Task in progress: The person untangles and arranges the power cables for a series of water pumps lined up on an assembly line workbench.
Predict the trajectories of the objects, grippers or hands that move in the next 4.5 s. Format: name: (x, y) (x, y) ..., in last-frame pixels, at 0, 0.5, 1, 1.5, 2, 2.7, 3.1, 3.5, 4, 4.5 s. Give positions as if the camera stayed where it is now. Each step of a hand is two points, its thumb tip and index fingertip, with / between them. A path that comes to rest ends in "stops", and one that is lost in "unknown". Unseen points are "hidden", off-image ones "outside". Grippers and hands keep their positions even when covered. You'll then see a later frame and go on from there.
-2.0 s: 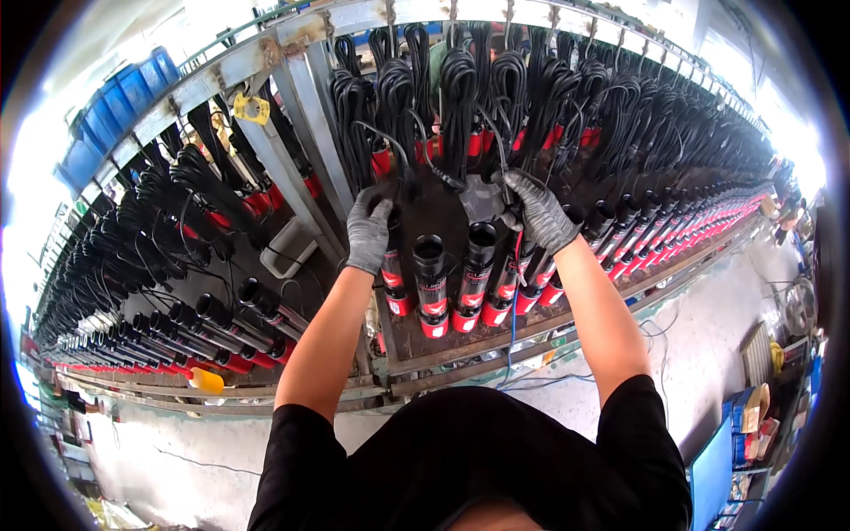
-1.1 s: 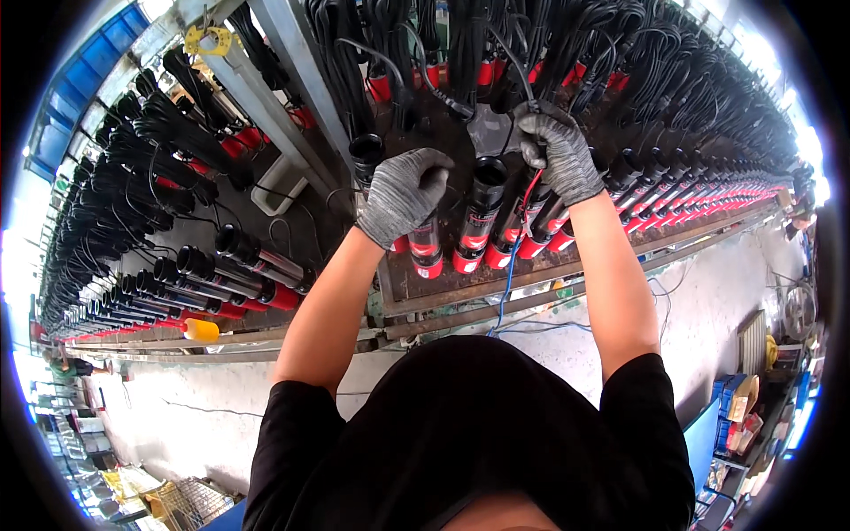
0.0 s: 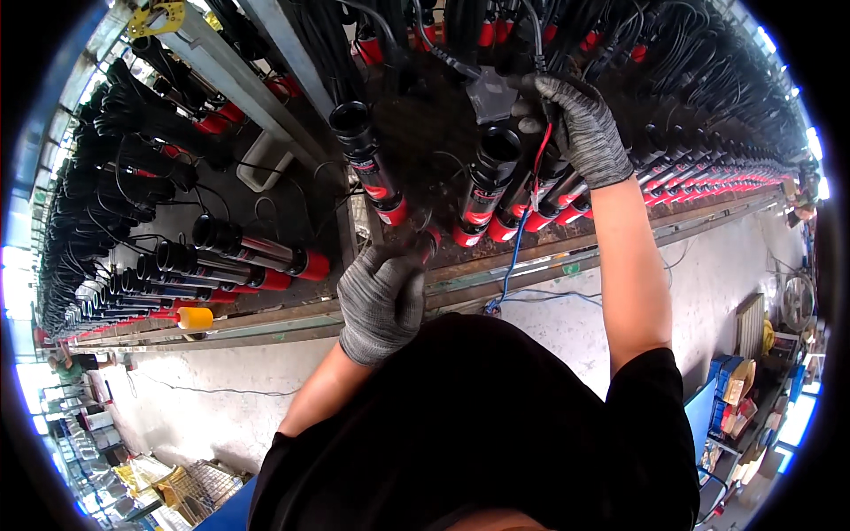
test connector with red and blue lead: (549, 117) (551, 124) (556, 129) (560, 128) (563, 126) (576, 129) (577, 81) (595, 112) (576, 129) (565, 134)
black, steel and red water pump: (416, 250) (415, 252) (423, 265) (428, 271) (428, 269) (423, 221) (419, 215) (417, 216) (441, 221) (410, 195)
black power cable with plug: hidden hidden hidden hidden hidden hidden hidden (559, 14) (574, 26) (557, 34)
left hand: (415, 270)/(416, 263) (428, 267)/(432, 262) (445, 271)/(411, 218) (453, 279)/(412, 222) (451, 278)/(416, 224) (433, 192)/(435, 158) (432, 144)/(440, 126) (417, 147)/(426, 129) (485, 140)/(487, 114) (462, 114)/(468, 99)
right hand: (544, 79)/(520, 79) (550, 81)/(529, 78) (547, 78)/(532, 81) (556, 70)/(534, 72) (562, 80)/(545, 69) (597, 73)/(566, 75) (531, 22)/(525, 16) (572, 40)/(560, 53) (565, 58)/(556, 60) (560, 60)/(552, 55)

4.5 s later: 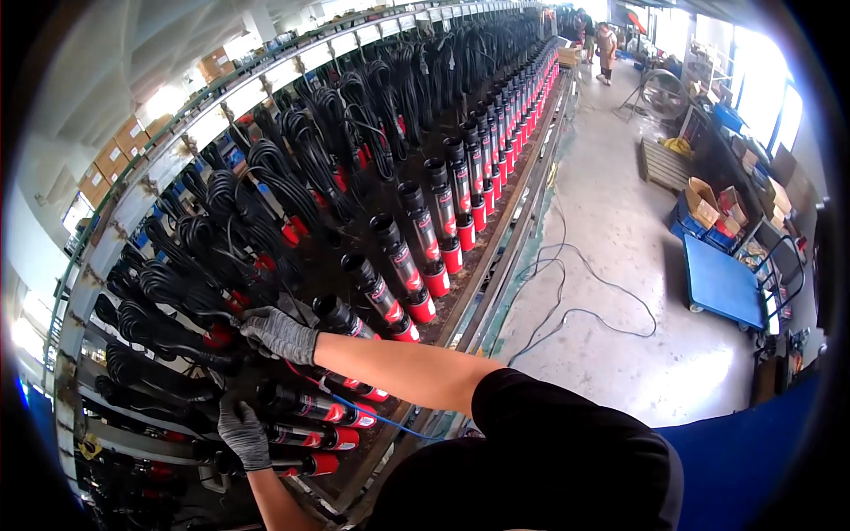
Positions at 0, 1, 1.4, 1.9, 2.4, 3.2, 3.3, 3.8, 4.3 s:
test connector with red and blue lead: (288, 364) (282, 354) (273, 345) (273, 344) (277, 339) (290, 336) stops
black, steel and red water pump: (303, 435) (300, 442) (316, 456) (322, 458) (316, 462) (302, 471) stops
black power cable with plug: (223, 316) (233, 310) (238, 308) (240, 309) (236, 298) (232, 289) stops
left hand: (239, 405)/(235, 393) (244, 416)/(239, 407) (296, 460)/(295, 456) (312, 472)/(310, 469) (308, 477)/(306, 472) (296, 466)/(259, 461) stops
right hand: (238, 331)/(235, 330) (250, 334)/(247, 333) (243, 328)/(241, 330) (246, 327)/(242, 330) (250, 321)/(247, 326) (252, 309)/(253, 315) (252, 307)/(252, 314) (261, 308)/(253, 302) (256, 315)/(254, 309)

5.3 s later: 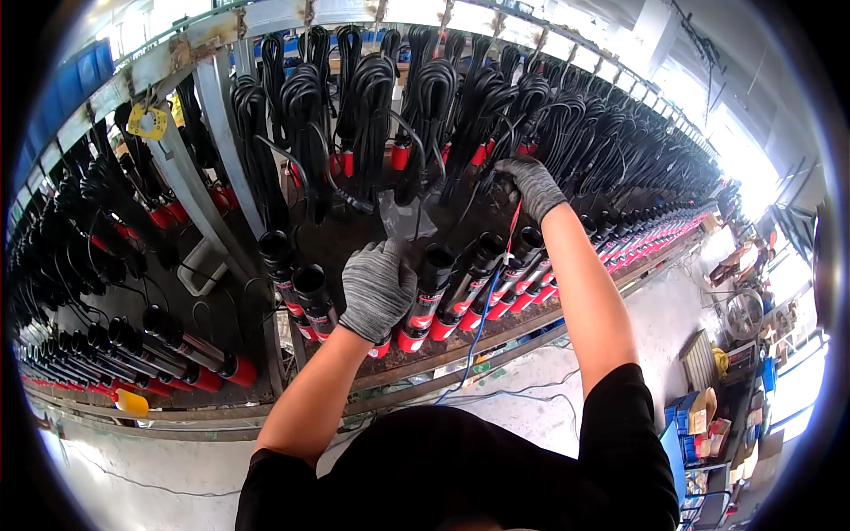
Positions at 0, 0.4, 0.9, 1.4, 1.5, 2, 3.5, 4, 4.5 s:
test connector with red and blue lead: (518, 202) (517, 225) (520, 236) (522, 234) (524, 233) (523, 233) (526, 225) stops
black, steel and red water pump: (380, 325) (377, 325) (377, 294) stops
black, steel and red water pump: (425, 299) (425, 299) (424, 320) (424, 321) (424, 321) (424, 315) (411, 342) (416, 348) (428, 363)
black power cable with plug: (510, 143) (509, 159) (506, 161) (509, 170) (510, 172) (516, 167) (516, 181) (512, 171) (513, 169)
left hand: (400, 263)/(403, 245) (398, 262)/(399, 244) (462, 257)/(458, 241) (461, 252)/(455, 245) (460, 251)/(455, 243) (463, 248)/(456, 243) (415, 352)/(416, 347) (445, 361)/(443, 347) (446, 364)/(432, 318)
right hand: (504, 162)/(502, 165) (510, 186)/(501, 190) (511, 200)/(501, 188) (517, 204)/(505, 197) (521, 203)/(508, 194) (519, 202)/(513, 198) (524, 192)/(510, 193) stops

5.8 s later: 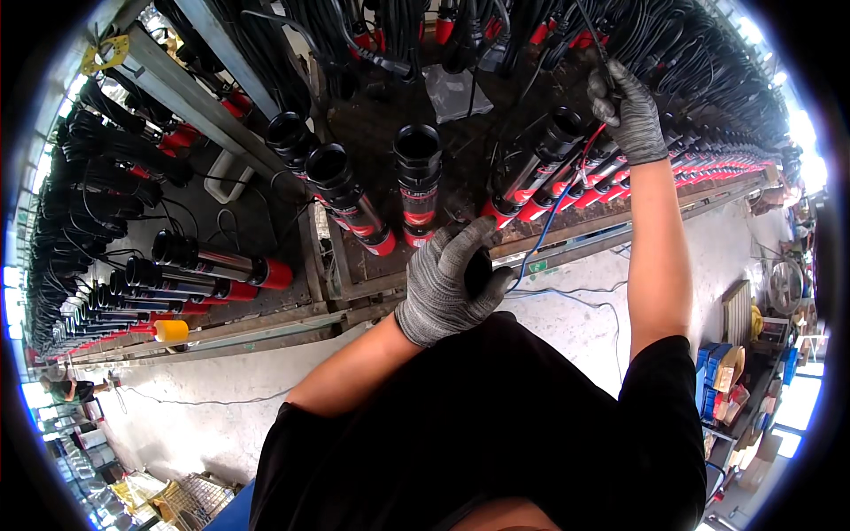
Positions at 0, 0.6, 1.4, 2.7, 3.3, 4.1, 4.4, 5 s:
test connector with red and blue lead: (607, 117) (606, 123) (592, 117) (589, 105) (589, 104) (591, 115) (596, 123) (597, 123)
black, steel and red water pump: (475, 268) (476, 273) (518, 247) (511, 246) (509, 246) (518, 244) (512, 229) (506, 202)
black power cable with plug: (595, 37) (587, 35) (576, 33) (575, 31) (575, 30) (576, 32) (583, 33) (568, 44)
left hand: (508, 276)/(490, 222) (496, 269)/(497, 229) (494, 285)/(504, 257) (464, 267)/(463, 259) (460, 262)/(457, 263) (475, 246)/(475, 234) (513, 220)/(515, 200) (508, 145)/(511, 129)
right hand: (614, 65)/(589, 59) (611, 72)/(590, 77) (582, 70)/(575, 71) (586, 66)/(570, 65) (585, 66)/(569, 65) (585, 66)/(575, 70) (595, 62)/(580, 67) (584, 70)/(567, 93)

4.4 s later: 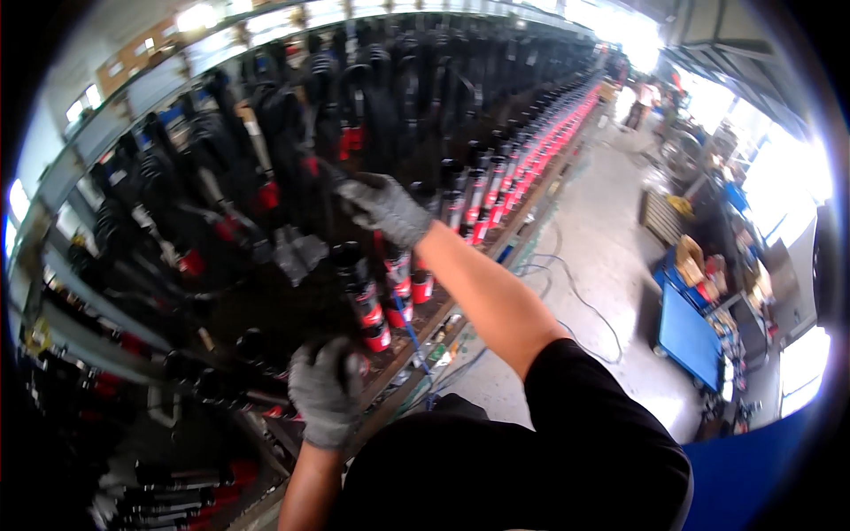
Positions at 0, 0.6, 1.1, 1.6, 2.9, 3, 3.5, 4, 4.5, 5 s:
test connector with red and blue lead: (376, 232) (374, 234) (413, 165) (349, 183) (408, 205) (409, 209) (401, 213) (392, 212) (390, 216) (398, 211)
black, steel and red water pump: (345, 368) (332, 350) (342, 344) (347, 331) (329, 323) stops
black, steel and red water pump: (363, 296) (363, 296) (363, 296) (363, 296) (363, 296) (363, 296) (363, 296) (363, 296) (382, 340) (382, 340)
black power cable with plug: (325, 166) (317, 187) hidden hidden hidden hidden hidden hidden hidden hidden
black power cable with plug: hidden hidden (348, 123) hidden (359, 149) (358, 152) (350, 155) (343, 161) (341, 166) (348, 164)
left hand: (349, 357)/(341, 342) (321, 299)/(317, 284) (312, 297)/(305, 291) (302, 296)/(301, 292) (317, 252)/(311, 245) (312, 256)/(305, 248) (309, 256)/(302, 247) (359, 274)/(354, 270) (397, 309)/(396, 307) (413, 309)/(407, 309)
right hand: (344, 186)/(341, 195) (336, 202)/(340, 226) (360, 159)/(352, 157) (320, 179)/(308, 180) (374, 181)/(368, 181) (375, 183)/(368, 180) (368, 189)/(365, 187) (362, 181)/(353, 187) (361, 188)/(357, 196) (369, 183)/(362, 191)

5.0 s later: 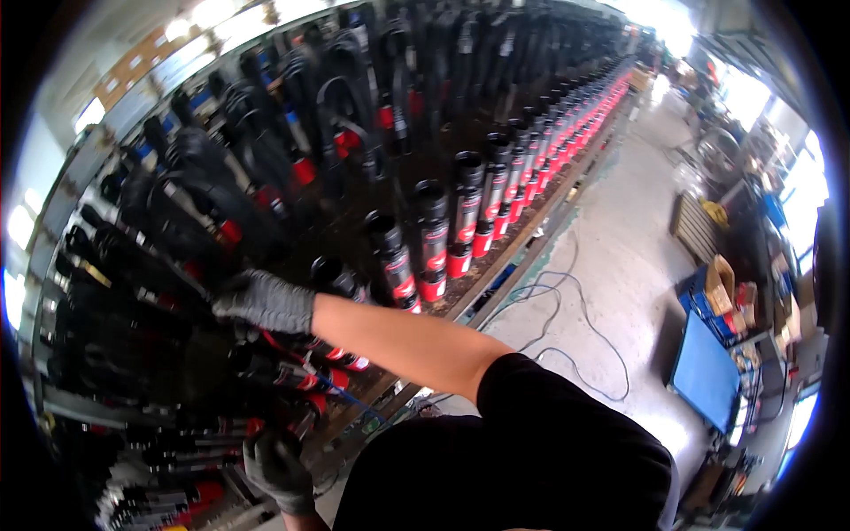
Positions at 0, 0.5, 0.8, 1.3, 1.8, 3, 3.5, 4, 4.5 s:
test connector with red and blue lead: (262, 332) (265, 316) (264, 311) (275, 313) (276, 309) (269, 324) (250, 218) (303, 283) (319, 290)
black, steel and red water pump: (295, 422) (306, 418) (313, 417) (326, 417) (324, 418) (272, 403) (278, 402) (273, 406) (281, 409)
black power cable with plug: (197, 288) (213, 283) (212, 275) (206, 266) (207, 263) (202, 293) hidden hidden hidden
left hand: (277, 438)/(276, 433) (296, 436)/(291, 433) (296, 432)/(282, 422) (299, 428)/(252, 419) (301, 428)/(256, 418) (222, 362)/(210, 348) (222, 357)/(217, 345) (212, 360)/(207, 348) (243, 333)/(236, 320)
right hand: (218, 309)/(220, 312) (229, 298)/(228, 306) (234, 294)/(232, 303) (229, 282)/(231, 290) (231, 279)/(231, 287) (226, 297)/(226, 304) (161, 200)/(172, 167) (235, 258)/(244, 236) (269, 239)/(272, 249)

